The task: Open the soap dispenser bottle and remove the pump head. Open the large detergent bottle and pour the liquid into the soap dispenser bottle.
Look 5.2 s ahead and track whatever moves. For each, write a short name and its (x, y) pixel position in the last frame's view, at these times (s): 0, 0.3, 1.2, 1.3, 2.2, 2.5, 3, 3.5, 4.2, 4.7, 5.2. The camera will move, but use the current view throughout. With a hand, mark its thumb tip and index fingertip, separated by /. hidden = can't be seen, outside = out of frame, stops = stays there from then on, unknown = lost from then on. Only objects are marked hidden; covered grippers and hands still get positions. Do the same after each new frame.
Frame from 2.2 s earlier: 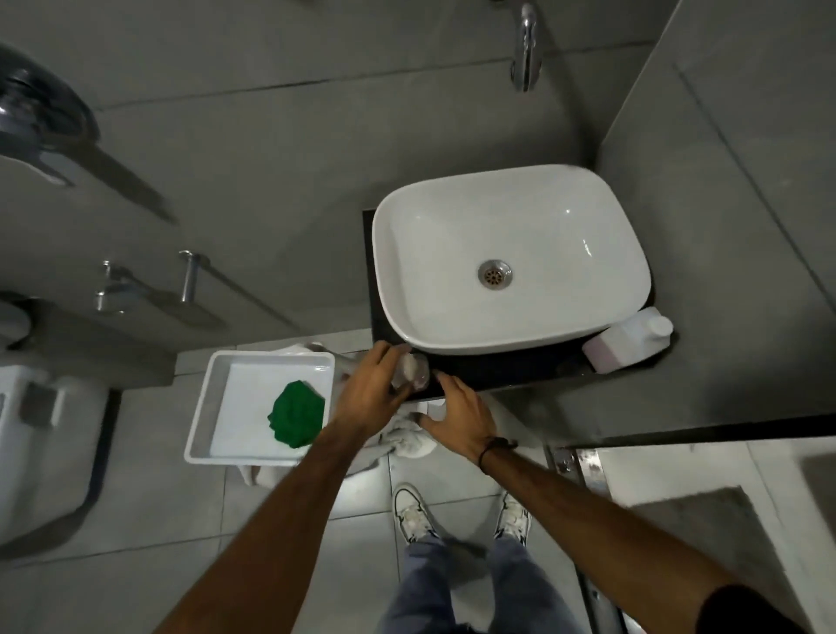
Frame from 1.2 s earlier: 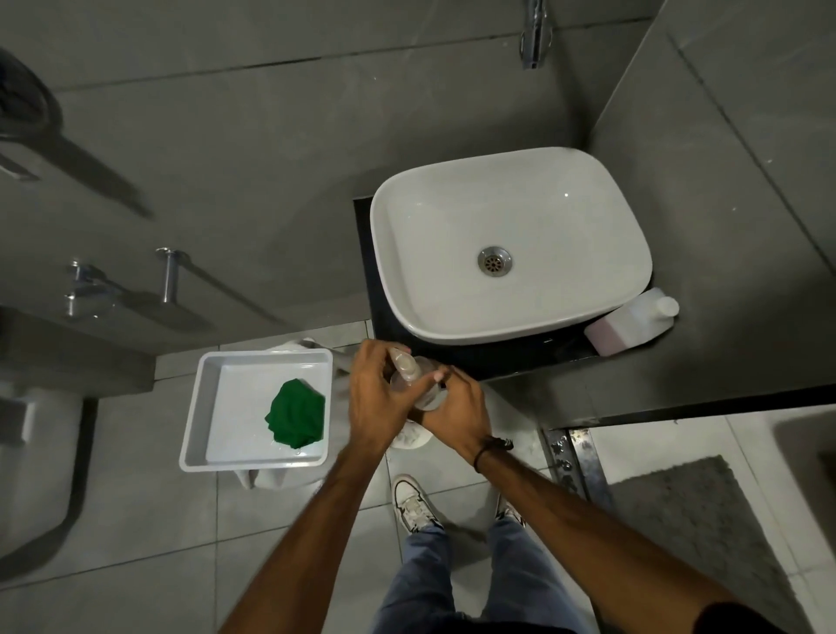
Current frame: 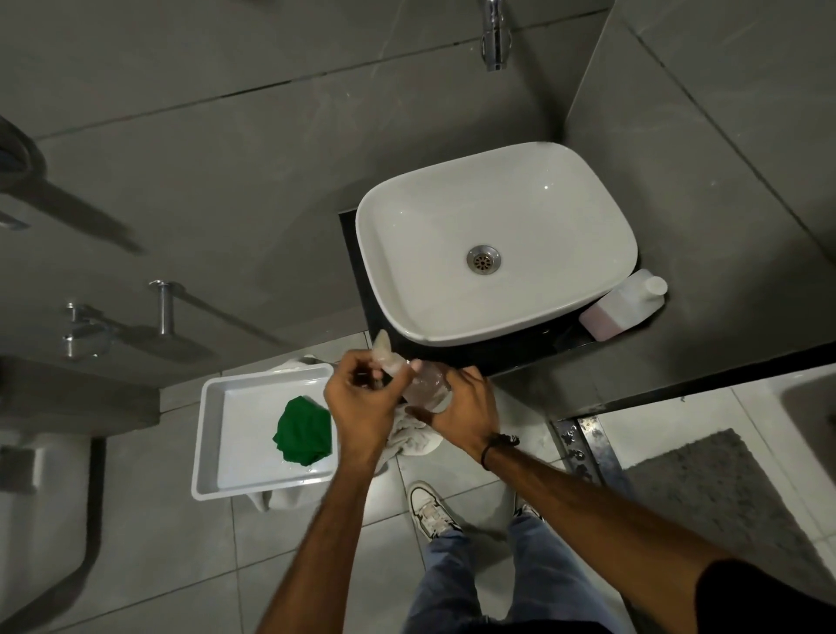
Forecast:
small clear soap dispenser bottle: (426, 387) (425, 368) stops
pump head with dip tube: (388, 356) (293, 357) (507, 359) (511, 354) (517, 353) (530, 350) stops
large white detergent bottle: (623, 306) (623, 306) (623, 306) (623, 306) (631, 320) (621, 353) (622, 376) (621, 373) (643, 386) (655, 396) (576, 384)
small white screw cap: (656, 286) (656, 286) (656, 286) (656, 286) (654, 300) hidden hidden hidden (622, 330) (591, 326) (584, 327)
left hand: (414, 363)/(387, 362) (320, 358)/(300, 354) (512, 365)/(498, 358) (515, 361)/(499, 355) (527, 375)/(496, 364) (657, 341)/(633, 320) (669, 352)/(611, 378) (660, 366)/(621, 357) (630, 336)/(615, 323) (587, 341)/(586, 329) (475, 411)/(464, 419)
right hand: (407, 410)/(432, 370) (400, 390)/(436, 359) (617, 350)/(659, 334) (630, 331)/(676, 311) (633, 338)/(657, 307) (625, 381)/(638, 340) (625, 396)/(629, 356) (631, 398)/(636, 356) (650, 410)/(658, 370) (661, 419)/(674, 380) (587, 416)/(594, 376)

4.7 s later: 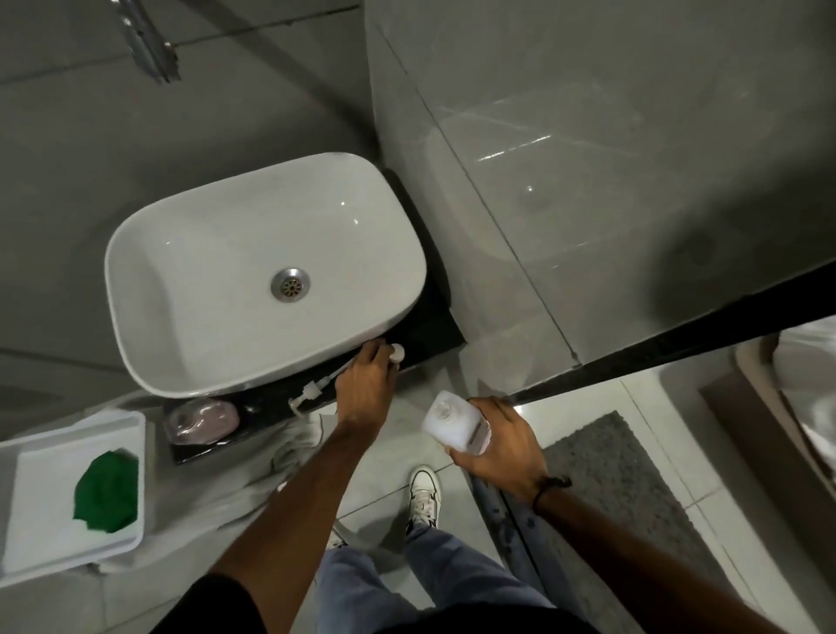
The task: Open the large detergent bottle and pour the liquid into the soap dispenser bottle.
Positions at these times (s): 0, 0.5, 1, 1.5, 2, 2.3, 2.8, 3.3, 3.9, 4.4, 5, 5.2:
small clear soap dispenser bottle: (202, 422) (202, 422) (209, 423) (167, 445) (168, 444) (173, 441) (176, 442) (178, 443) (184, 444) (238, 424) (270, 418) (286, 412)
large white detergent bottle: (456, 424) (358, 426) (273, 428) (214, 441) (214, 437) (217, 433) (224, 428) (227, 430) (240, 429) (370, 388) (430, 327) (428, 327)
left hand: (389, 370)/(389, 357) (249, 467)/(238, 476) (219, 442)/(190, 416) (171, 461)/(144, 427) (163, 466)/(136, 440) (171, 466)/(142, 440) (172, 461)/(144, 438) (175, 463)/(147, 440) (186, 464)/(163, 444) (252, 445)/(223, 411) (298, 435)/(257, 407) (315, 430)/(271, 403)
right hand: (448, 453)/(467, 407) (353, 466)/(366, 419) (255, 473)/(268, 407) (193, 491)/(206, 434) (196, 484)/(202, 428) (199, 480)/(201, 422) (201, 474)/(205, 414) (206, 474)/(208, 415) (220, 475)/(221, 413) (343, 420)/(378, 370) (405, 353)/(454, 325) (404, 367)/(453, 328)

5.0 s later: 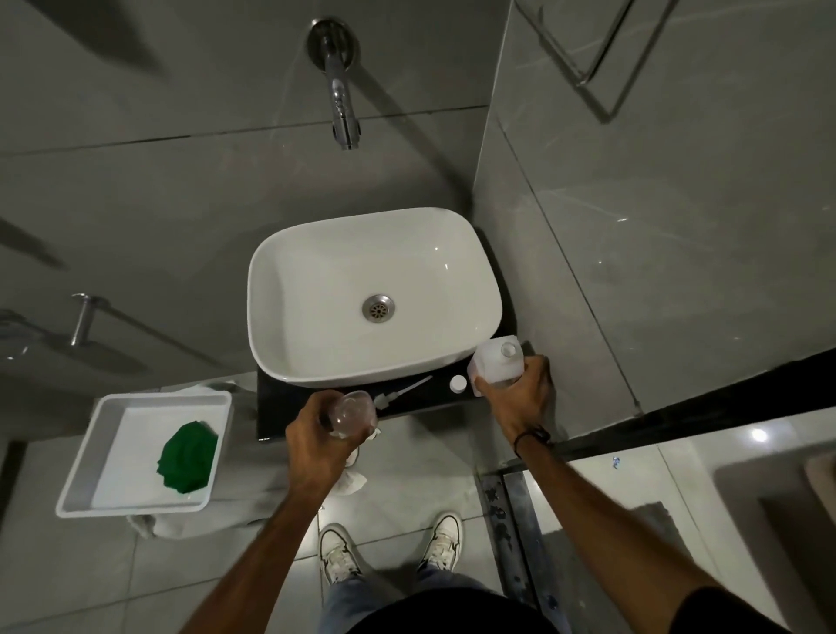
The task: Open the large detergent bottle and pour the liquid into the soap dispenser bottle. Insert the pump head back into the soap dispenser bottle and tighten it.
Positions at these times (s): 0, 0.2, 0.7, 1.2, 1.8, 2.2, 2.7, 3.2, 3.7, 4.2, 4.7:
small clear soap dispenser bottle: (350, 414) (367, 412) (416, 419) (461, 432) (431, 428) (380, 424) (325, 431) (309, 431) (314, 433) (311, 447) (301, 454)
pump head with dip tube: (384, 400) (384, 400) (384, 400) (393, 397) (345, 424) (289, 433) (286, 421) (267, 422) (279, 423) (263, 440) (256, 444)
left hand: (375, 432)/(344, 402) (388, 431)/(357, 401) (426, 442)/(402, 399) (391, 416)/(389, 394) (341, 437)/(342, 419) (301, 437)/(309, 424) (308, 427)/(306, 409) (280, 433)/(290, 410) (294, 418)/(286, 417) (288, 446)/(280, 436) (286, 450)/(287, 430)
right hand: (472, 383)/(519, 366) (470, 395)/(518, 369) (405, 452)/(416, 395) (448, 464)/(460, 425) (430, 458)/(430, 420) (387, 452)/(390, 403) (335, 461)/(339, 409) (315, 464)/(327, 414) (321, 465)/(327, 417) (321, 475)/(327, 430) (306, 489)/(317, 439)

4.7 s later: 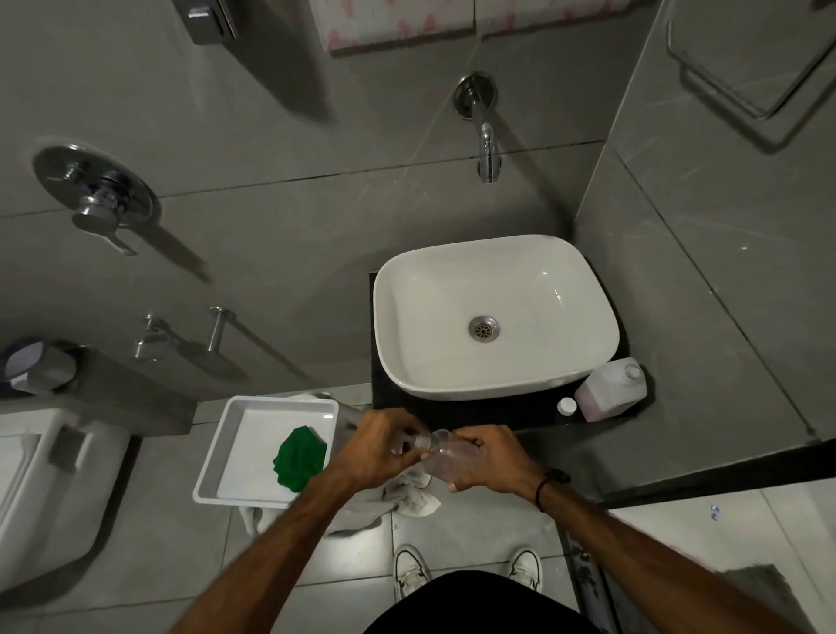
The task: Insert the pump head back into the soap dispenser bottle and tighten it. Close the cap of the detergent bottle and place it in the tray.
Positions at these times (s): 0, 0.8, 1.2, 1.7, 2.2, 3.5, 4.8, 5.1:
small clear soap dispenser bottle: (452, 456) (446, 462) (444, 466) (438, 456) (401, 417) stops
pump head with dip tube: (413, 443) (405, 446) (405, 450) (406, 433) (393, 409) stops
large white detergent bottle: (611, 390) (611, 390) (611, 390) (611, 390) (611, 390) (612, 395) (548, 457) (543, 463)
left hand: (428, 454)/(427, 435) (420, 461)/(418, 437) (419, 462)/(420, 441) (418, 471)/(411, 418) (401, 430)/(396, 404) (586, 402)/(583, 395) (553, 452)/(547, 418) (553, 453)/(530, 415)
right hand: (445, 493)/(447, 447) (439, 498)/(440, 449) (439, 502)/(437, 455) (430, 493)/(433, 451) (438, 468)/(448, 427) (600, 417)/(621, 382) (558, 486)/(551, 436) (551, 488)/(545, 446)

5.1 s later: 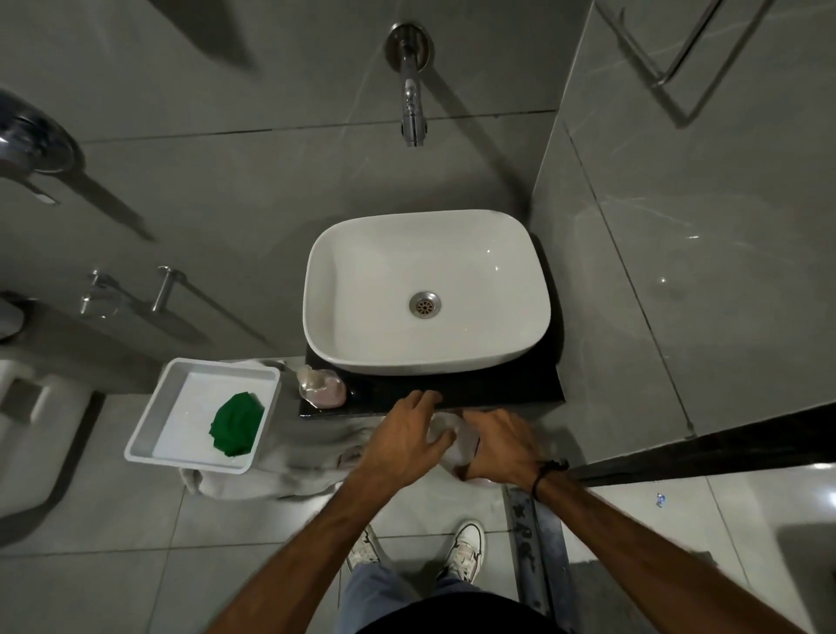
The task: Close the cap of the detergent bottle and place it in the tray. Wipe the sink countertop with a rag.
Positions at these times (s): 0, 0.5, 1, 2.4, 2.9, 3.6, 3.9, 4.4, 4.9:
small clear soap dispenser bottle: (325, 390) (325, 390) (325, 390) (325, 390) (325, 390) (329, 390) (325, 402) (252, 402) (244, 413)
pump head with dip tube: (311, 379) (311, 379) (311, 379) (311, 379) (311, 379) (312, 382) (306, 395) (221, 399) (215, 407)
large white detergent bottle: (455, 442) (409, 437) (205, 452) (170, 415) stops
small white screw cap: hidden (389, 428) (179, 444) (143, 406) stops
green rag: (236, 424) (236, 424) (236, 424) (238, 424) (277, 460) (536, 373) (532, 384) (410, 397) (313, 389)
left hand: (454, 433)/(441, 394) (422, 459)/(389, 426) (218, 463)/(183, 447) (241, 428)/(225, 437) (276, 465)/(272, 462) (335, 411)/(319, 381) (337, 414)/(315, 396) (266, 409)/(247, 393) (249, 430)/(231, 401)
right hand: (453, 467)/(457, 426) (405, 476)/(408, 410) (328, 457)/(365, 389) (342, 456)/(366, 394) (283, 455)/(291, 451) (538, 398)/(547, 367) (538, 413)/(532, 369) (396, 422)/(398, 379) (317, 420)/(296, 385)

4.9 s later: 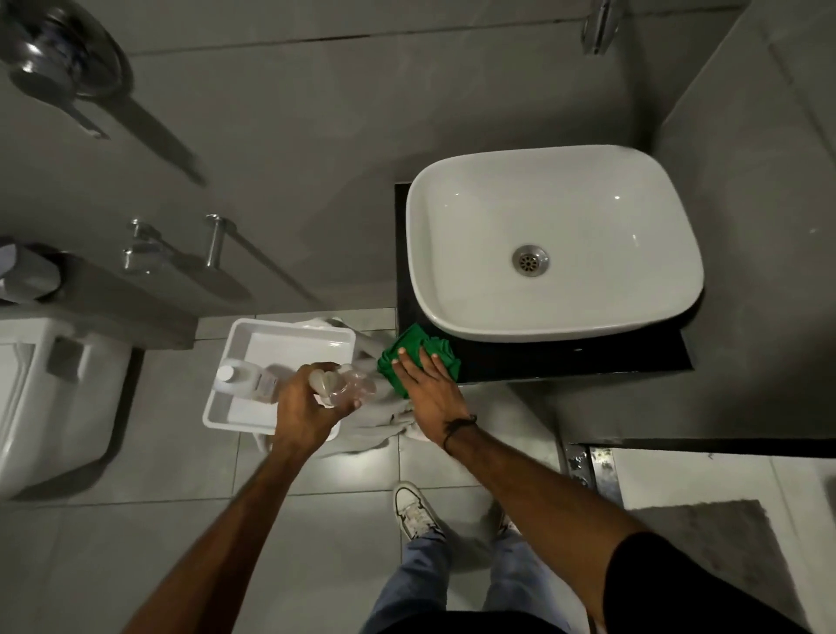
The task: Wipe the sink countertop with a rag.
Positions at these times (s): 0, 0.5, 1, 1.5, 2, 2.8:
small clear soap dispenser bottle: (349, 386) (421, 365) (439, 358) stops
pump head with dip tube: (325, 382) (406, 358) (434, 349) stops
green rag: (418, 358) (570, 369) (662, 353) (512, 425) (342, 418) (318, 382)
left hand: (361, 406)/(337, 374) (432, 381)/(416, 352) (445, 379)/(436, 342) (463, 437)/(448, 425) (343, 424)/(330, 417) (304, 394)/(296, 399)
right hand: (424, 391)/(397, 353) (587, 397)/(554, 357) (673, 376)/(645, 337) (532, 439)/(516, 420) (447, 415)/(476, 355) (458, 429)/(479, 363)

